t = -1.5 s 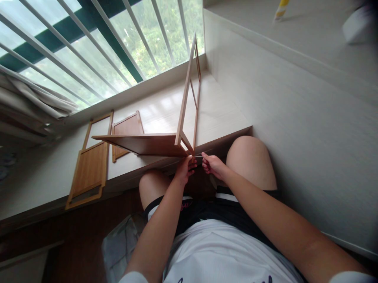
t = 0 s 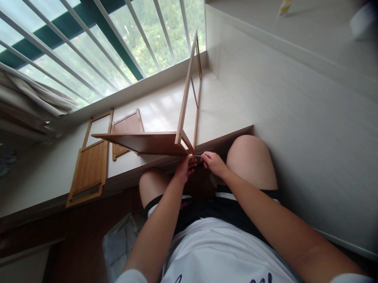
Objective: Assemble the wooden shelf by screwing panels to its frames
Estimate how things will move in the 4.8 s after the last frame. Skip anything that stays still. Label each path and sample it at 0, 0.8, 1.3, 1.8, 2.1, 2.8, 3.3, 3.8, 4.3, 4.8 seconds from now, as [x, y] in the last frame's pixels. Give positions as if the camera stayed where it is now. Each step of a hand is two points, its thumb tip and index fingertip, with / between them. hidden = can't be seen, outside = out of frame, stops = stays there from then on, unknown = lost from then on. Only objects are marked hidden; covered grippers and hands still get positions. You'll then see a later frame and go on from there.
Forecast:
small metal screwdriver: [200, 156] [200, 156] [200, 156] [200, 156] [200, 156] [201, 153] [196, 155] [200, 149] [196, 138] [187, 133]
left hand: [192, 155]/[195, 157] [192, 155]/[194, 157] [192, 155]/[195, 157] [192, 155]/[194, 157] [191, 155]/[194, 158] [191, 155]/[194, 159] [162, 160]/[164, 167] [178, 146]/[175, 128] stops
right hand: [202, 156]/[201, 162] [201, 156]/[202, 162] [201, 155]/[202, 162] [201, 157]/[202, 163] [202, 156]/[203, 163] [204, 152]/[204, 161] [199, 154]/[201, 164] [204, 151]/[203, 159] [200, 135]/[202, 152] [190, 129]/[196, 146]

